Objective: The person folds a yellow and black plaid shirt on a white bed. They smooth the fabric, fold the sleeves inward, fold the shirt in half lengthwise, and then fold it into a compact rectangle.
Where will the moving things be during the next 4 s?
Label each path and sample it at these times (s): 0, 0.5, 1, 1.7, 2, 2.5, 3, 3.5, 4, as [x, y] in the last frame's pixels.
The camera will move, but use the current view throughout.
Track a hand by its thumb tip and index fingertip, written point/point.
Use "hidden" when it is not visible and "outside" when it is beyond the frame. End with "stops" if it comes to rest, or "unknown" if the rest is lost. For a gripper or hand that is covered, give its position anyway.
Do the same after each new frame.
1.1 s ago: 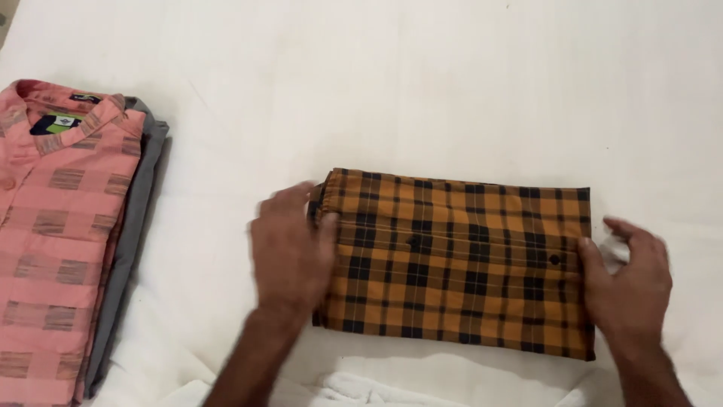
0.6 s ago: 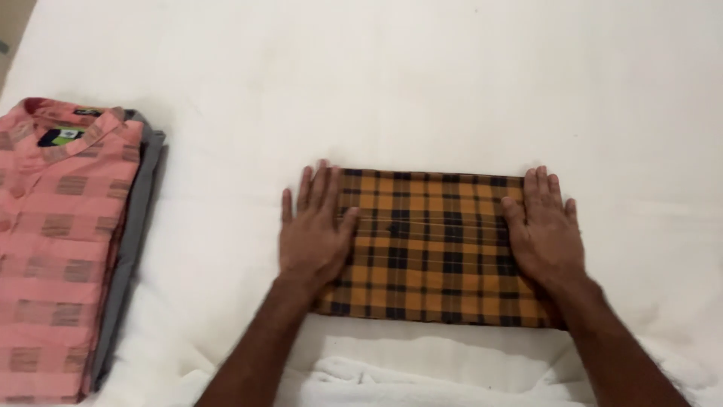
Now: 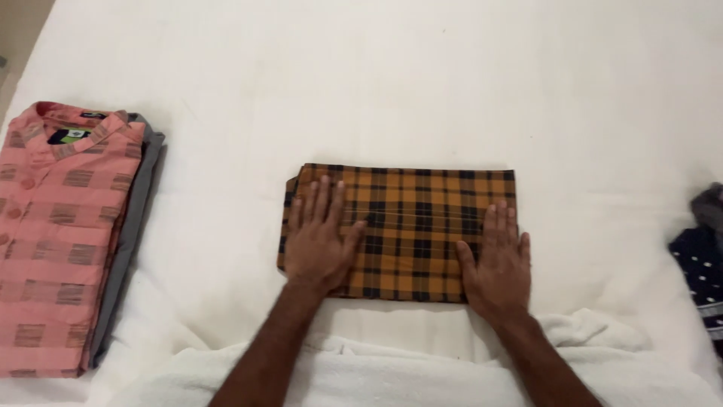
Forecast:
yellow and black plaid shirt: [402, 233] [402, 233] [402, 233] [402, 233] [402, 233] [402, 233] [402, 233] [402, 233] [410, 248]
left hand: [361, 223]/[338, 181] [330, 229]/[302, 193] [427, 255]/[415, 211] [338, 204]/[320, 168] [386, 201]/[375, 161] [348, 185]/[330, 156] [365, 241]/[340, 202] [307, 244]/[282, 212] [384, 279]/[354, 237]
right hand: [460, 243]/[495, 206] [509, 258]/[548, 226] [478, 268]/[502, 221] [479, 246]/[502, 210] [451, 221]/[470, 180] [481, 193]/[493, 166] [494, 241]/[528, 214] [508, 244]/[523, 234] [489, 231]/[492, 206]

